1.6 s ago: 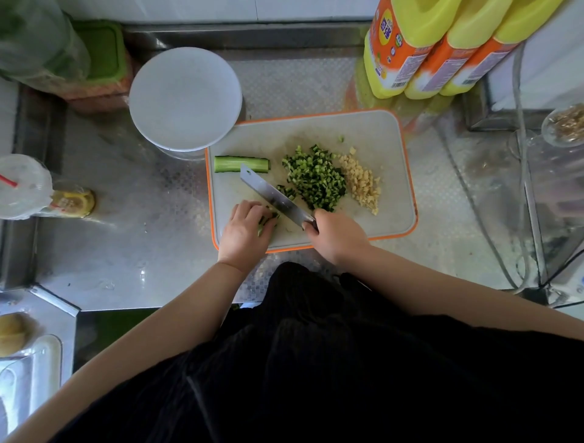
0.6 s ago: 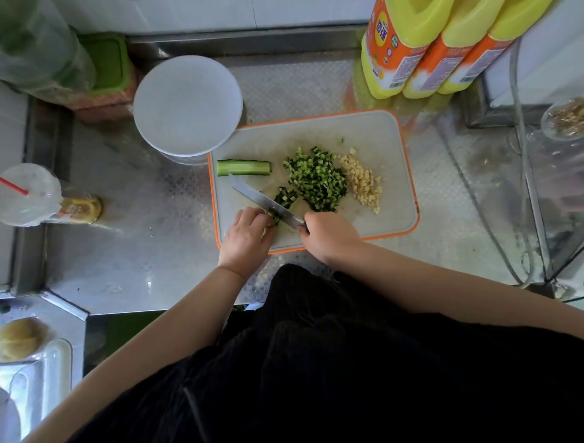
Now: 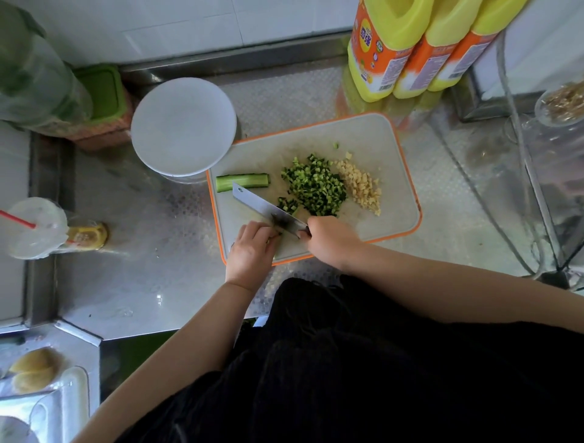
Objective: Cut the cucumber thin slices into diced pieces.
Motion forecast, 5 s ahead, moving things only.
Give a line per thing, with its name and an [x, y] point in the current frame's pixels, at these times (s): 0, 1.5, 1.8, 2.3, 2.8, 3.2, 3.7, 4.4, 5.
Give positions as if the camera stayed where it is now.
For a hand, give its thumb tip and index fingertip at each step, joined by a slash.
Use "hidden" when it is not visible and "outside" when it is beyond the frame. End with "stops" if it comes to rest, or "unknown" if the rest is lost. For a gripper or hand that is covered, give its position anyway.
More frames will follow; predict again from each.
steel kitchen knife with black handle: [270, 210] [263, 225] [271, 209] [260, 226] [263, 224] [261, 225] [264, 214] [260, 220] [253, 231]
small bunch of cut cucumber strips: [275, 234] [276, 238] [269, 248] [272, 245] [271, 250] [273, 247] [270, 252] stops
left hand: [274, 236]/[270, 236] [273, 244]/[270, 242] [273, 247]/[269, 242] [273, 247]/[269, 246] [272, 253]/[266, 247] [272, 250]/[268, 247] [273, 252]/[264, 248] [266, 252]/[267, 249] [256, 256]/[265, 250]
right hand: [300, 231]/[313, 238] [300, 240]/[305, 244] [302, 230]/[315, 237] [301, 243]/[302, 246] [295, 241]/[309, 248] [293, 243]/[301, 247] [294, 237]/[307, 242] [287, 239]/[300, 244] [286, 247]/[297, 254]

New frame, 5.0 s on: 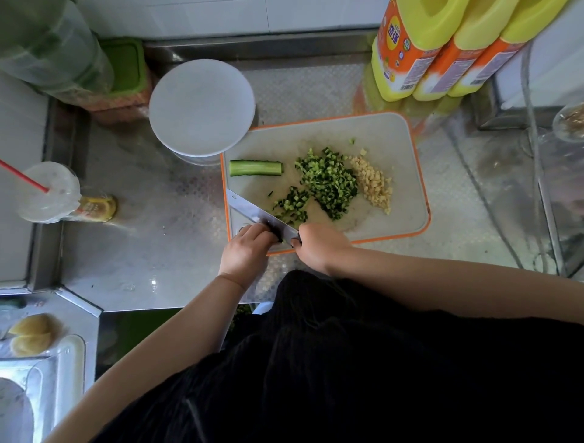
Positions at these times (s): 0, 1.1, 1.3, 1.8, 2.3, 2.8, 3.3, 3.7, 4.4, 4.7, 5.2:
steel kitchen knife with black handle: [263, 216] [326, 161] [333, 168] [344, 158] [351, 155] [328, 174] [279, 226] [311, 196] [335, 178] [339, 211] [356, 208]
small bunch of cut cucumber strips: [277, 235] [321, 219] [321, 219] [321, 219] [321, 219] [321, 219] [301, 208] [320, 190] [324, 193] hidden hidden
left hand: [263, 243]/[272, 238] [298, 220]/[313, 192] [286, 224]/[300, 193] [290, 216]/[309, 186] [298, 202]/[307, 194] [272, 192]/[279, 179] [219, 201]/[217, 179] [227, 200]/[225, 180] [259, 188]/[262, 168] [312, 217]/[349, 181] [323, 217]/[365, 177]
right hand: [294, 236]/[305, 243] [329, 203]/[343, 222] [341, 208]/[356, 223] [346, 198]/[359, 216] [359, 182]/[375, 213] [351, 208]/[371, 219] [312, 234]/[328, 243] [333, 214]/[346, 229] [366, 199]/[374, 208] [359, 225]/[373, 212] [371, 224]/[383, 208]

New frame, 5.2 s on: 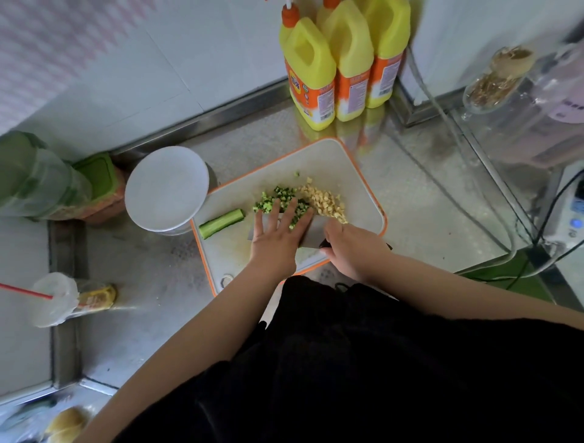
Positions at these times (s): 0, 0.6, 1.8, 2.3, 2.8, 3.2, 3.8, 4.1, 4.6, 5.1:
steel kitchen knife with black handle: [304, 234] [322, 220] [294, 199] [275, 200] [246, 241] [249, 243] [248, 241] [247, 244] stops
long green cucumber section: [222, 223] [222, 223] [227, 218] [235, 235] [251, 262] [257, 259] [260, 257] [256, 258] [251, 257] [249, 255]
left hand: [285, 249]/[308, 204] [289, 232]/[270, 194] [227, 224]/[223, 212] [236, 237]/[234, 230] [253, 272]/[246, 265] [255, 264]/[248, 256] [278, 267]/[255, 260] [273, 271]/[252, 262] [250, 268]/[238, 263] [252, 257]/[251, 258]
right hand: [321, 244]/[329, 226] [351, 240]/[365, 230] [327, 225]/[335, 213] [311, 224]/[316, 215] [277, 249]/[289, 250] [286, 252]/[294, 251] [284, 252]/[293, 250] [280, 252]/[290, 253] stops

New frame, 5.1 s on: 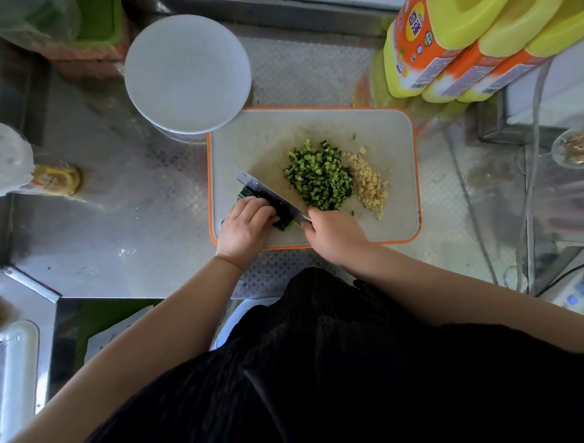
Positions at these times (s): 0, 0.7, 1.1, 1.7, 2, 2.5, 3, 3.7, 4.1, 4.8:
steel kitchen knife with black handle: [273, 196] [265, 195] [270, 187] [266, 194] [263, 191] [271, 188] [262, 195] [263, 191] [260, 194] [256, 194]
left hand: [271, 210]/[269, 210] [269, 210]/[270, 210] [264, 210]/[267, 209] [261, 210]/[265, 209] [260, 209]/[266, 209] [259, 210]/[260, 207] [252, 214]/[258, 208] stops
right hand: [305, 220]/[319, 230] [310, 220]/[311, 227] [296, 216]/[310, 225] [299, 217]/[316, 229] [302, 216]/[311, 225] [297, 215]/[311, 225] [297, 219]/[312, 229] [290, 219]/[308, 230] [294, 220]/[310, 231] [286, 222]/[298, 232]

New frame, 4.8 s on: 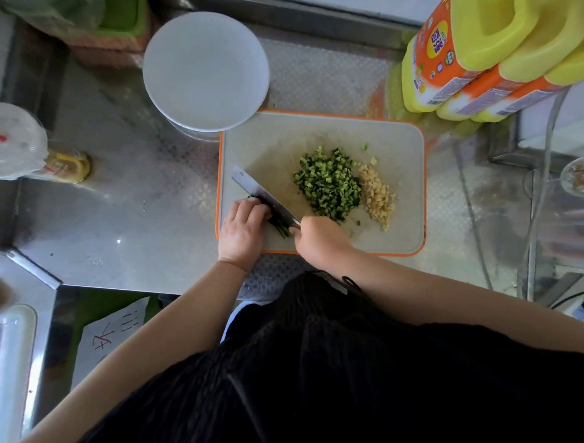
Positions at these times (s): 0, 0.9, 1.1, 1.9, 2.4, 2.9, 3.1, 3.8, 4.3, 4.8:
steel kitchen knife with black handle: [266, 197] [272, 193] [267, 196] [268, 188] [267, 196] [267, 195] [269, 202] [268, 197] [268, 195] [271, 234]
right hand: [293, 227]/[304, 238] [297, 225]/[312, 235] [295, 225]/[309, 235] [292, 220]/[310, 232] [294, 226]/[308, 236] [295, 224]/[313, 237] [297, 231]/[313, 243] [289, 228]/[305, 237] [299, 229]/[311, 241] [301, 240]/[308, 227]

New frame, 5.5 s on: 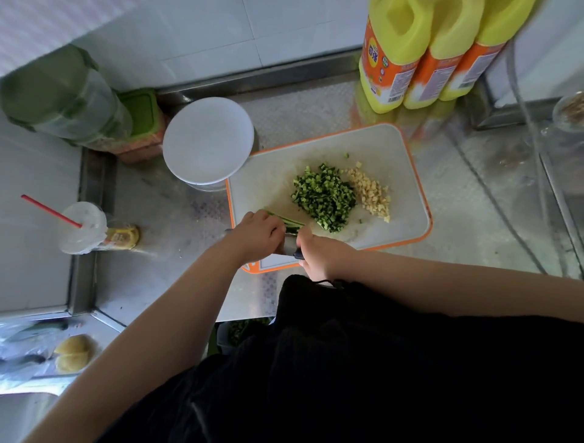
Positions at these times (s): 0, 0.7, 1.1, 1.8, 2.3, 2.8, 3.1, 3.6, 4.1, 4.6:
steel kitchen knife with black handle: [283, 245] [298, 185] [288, 183] [295, 192] [286, 198] [293, 192] [285, 201] [291, 197] [282, 208] [281, 210]
left hand: [277, 223]/[277, 234] [285, 247]/[282, 217] [292, 231]/[281, 217] [286, 229]/[276, 216] [288, 224]/[284, 221] [288, 224]/[284, 222] [287, 222]/[285, 222] [288, 223]/[286, 224] [287, 223]/[285, 226] [285, 229]/[283, 228]
right hand: [304, 259]/[304, 240] [318, 208]/[332, 214] [315, 207]/[329, 211] [320, 217]/[331, 225] [314, 223]/[323, 228] [318, 219]/[327, 224] [316, 228]/[322, 232] [318, 223]/[327, 228] [312, 232]/[319, 236] [314, 233]/[320, 237]

